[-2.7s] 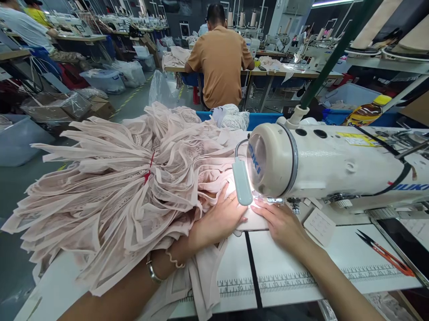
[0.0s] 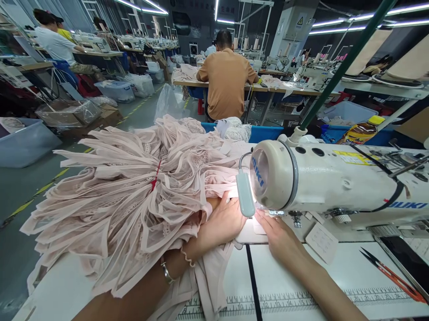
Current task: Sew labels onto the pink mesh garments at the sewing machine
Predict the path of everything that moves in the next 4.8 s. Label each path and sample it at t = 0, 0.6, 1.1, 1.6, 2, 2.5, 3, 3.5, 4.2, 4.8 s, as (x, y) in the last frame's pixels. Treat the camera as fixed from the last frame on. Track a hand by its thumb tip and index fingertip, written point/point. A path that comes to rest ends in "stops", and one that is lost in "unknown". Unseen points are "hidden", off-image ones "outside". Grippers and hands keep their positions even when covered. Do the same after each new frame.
orange thread snips: (393, 276) (393, 276) (393, 276) (393, 276) (393, 276) (393, 276) (375, 268) (379, 270) (276, 255) (260, 245)
pink mesh garment: hidden hidden hidden hidden (213, 267) (237, 230) (229, 227) (223, 225) (220, 231) (219, 229)
left hand: (245, 212)/(246, 215) (244, 213)/(246, 215) (247, 213)/(245, 215) (242, 255)/(246, 256) (205, 269)/(209, 260) (238, 257)/(255, 244) (239, 249)/(241, 250) (251, 234)/(246, 241) (263, 243)/(254, 246) (262, 243)/(254, 247)
right hand: (276, 230)/(253, 213) (277, 230)/(253, 213) (273, 226)/(254, 211) (267, 219)/(259, 219) (224, 274)/(223, 268) (272, 239)/(275, 232) (365, 261)/(361, 257) (377, 264)/(371, 264) (274, 247)/(265, 237) (256, 242)/(258, 244)

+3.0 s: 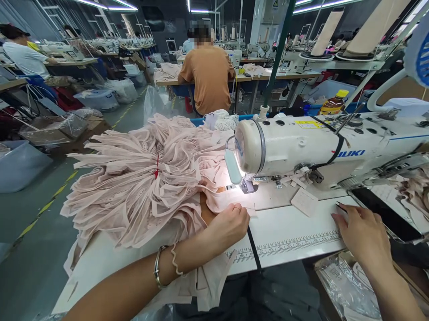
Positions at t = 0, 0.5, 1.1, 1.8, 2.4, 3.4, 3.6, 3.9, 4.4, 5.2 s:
orange thread snips: (345, 212) (349, 214) (264, 212) (251, 208) (252, 210) (251, 209) (251, 211) (251, 210) (339, 209) (350, 215)
pink mesh garment: (227, 202) (221, 201) (217, 204) (217, 203) (216, 202) (216, 202) (215, 201) (216, 201) (226, 198) (227, 206)
left hand: (236, 217)/(239, 219) (245, 204)/(242, 210) (252, 205)/(247, 212) (252, 206)/(248, 212) (253, 210)/(246, 216) (256, 211)/(247, 218) (257, 211)/(247, 218) (255, 211)/(247, 218) (240, 215)/(254, 210) (244, 219)/(252, 208)
right hand: (337, 209)/(336, 208) (347, 210)/(344, 212) (263, 207)/(256, 203) (248, 208)/(252, 210) (249, 210)/(255, 213) (247, 208)/(255, 213) (249, 206)/(257, 214) (248, 206)/(257, 214) (332, 201)/(333, 202) (303, 201)/(301, 204)

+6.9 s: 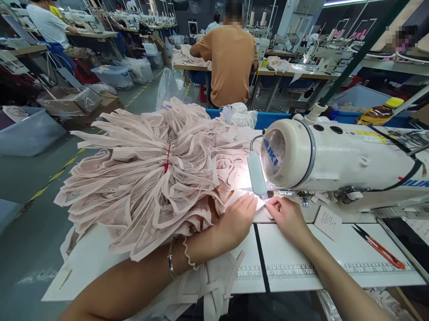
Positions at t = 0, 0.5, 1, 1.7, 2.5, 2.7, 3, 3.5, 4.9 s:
pink mesh garment: (236, 200) (237, 206) (237, 204) (235, 206) (231, 201) (231, 200) (230, 199) (229, 180) (231, 181)
left hand: (247, 209)/(258, 202) (256, 223)/(265, 208) (253, 216)/(261, 211) (256, 213)/(264, 207) (255, 211)/(262, 207) (255, 210)/(263, 207) (257, 209)/(263, 204) (249, 200)/(251, 206) (251, 209)/(252, 212)
right hand: (267, 201)/(270, 210) (269, 202)/(270, 210) (269, 209)/(260, 206) (282, 210)/(260, 196) (275, 204)/(259, 196) (272, 204)/(258, 195) (271, 202)/(259, 199) (281, 211)/(258, 202) (276, 211)/(263, 213)

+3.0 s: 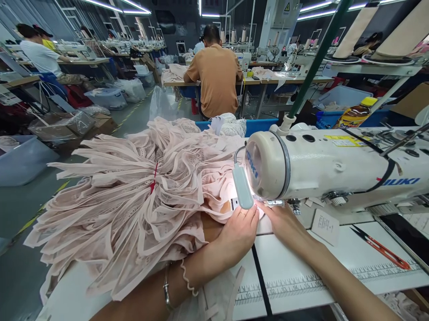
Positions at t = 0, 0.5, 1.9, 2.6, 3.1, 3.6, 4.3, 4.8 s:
pink mesh garment: (224, 212) (221, 192) (221, 194) (221, 192) (223, 192) (223, 190) (228, 192) (225, 185)
left hand: (251, 220)/(258, 213) (243, 211)/(245, 217) (245, 221)/(247, 224) (244, 222)/(247, 223) (245, 220)/(247, 220) (247, 215)/(248, 212) (243, 216)/(241, 219) (248, 204)/(246, 204)
right hand: (266, 211)/(254, 208) (277, 219)/(254, 211) (271, 220)/(258, 223) (272, 220)/(256, 222) (272, 218)/(254, 217) (272, 216)/(255, 210) (272, 212)/(259, 202) (273, 213)/(258, 205)

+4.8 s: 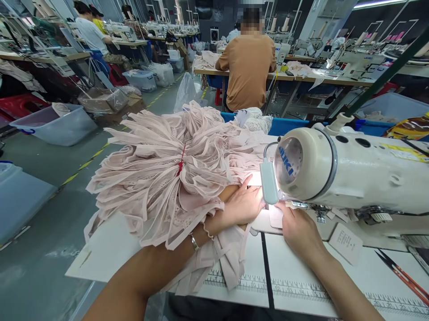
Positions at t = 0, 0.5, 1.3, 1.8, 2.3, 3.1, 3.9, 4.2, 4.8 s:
pink mesh garment: hidden hidden hidden hidden hidden (250, 229) (242, 218) (242, 215) (237, 211)
pale pink fabric label: (346, 243) (346, 243) (346, 243) (346, 243) (346, 243) (346, 243) (346, 243) (346, 243) (360, 253)
right hand: (289, 216)/(273, 204) (286, 218)/(271, 205) (286, 216)/(272, 203) (285, 214)/(272, 201) (291, 212)/(280, 203) (291, 235)/(290, 231) (280, 225)/(278, 233) (313, 274)/(309, 285) (381, 246)/(369, 243)

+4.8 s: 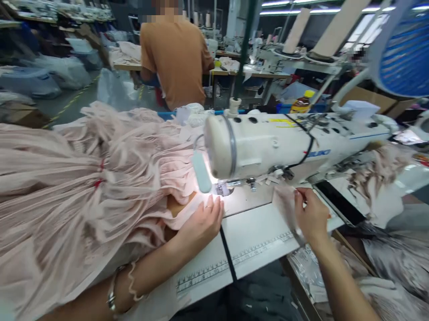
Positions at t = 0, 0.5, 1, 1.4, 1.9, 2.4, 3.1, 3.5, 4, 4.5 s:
pink mesh garment: (190, 210) (193, 204) (196, 205) (200, 203) (199, 200) (191, 202) (191, 202) (187, 207) (200, 204) (196, 206)
pale pink fabric label: (286, 203) (237, 198) (232, 202) (232, 203) (231, 201) (228, 204) (228, 204) (228, 206) (221, 208) (225, 205)
left hand: (210, 213)/(220, 202) (204, 217)/(228, 204) (206, 217)/(230, 204) (207, 215)/(232, 205) (204, 212)/(228, 206) (204, 215)/(221, 205) (204, 215)/(220, 206) (208, 212)/(220, 206) (205, 207)/(216, 198) (214, 216)/(224, 203)
right hand: (294, 192)/(290, 193) (248, 206)/(241, 194) (238, 209)/(238, 214) (236, 208)/(237, 211) (233, 206)/(236, 205) (231, 202)/(233, 202) (242, 212)/(237, 208) (239, 203)/(234, 204) (228, 194)/(231, 201) (228, 195)/(231, 201)

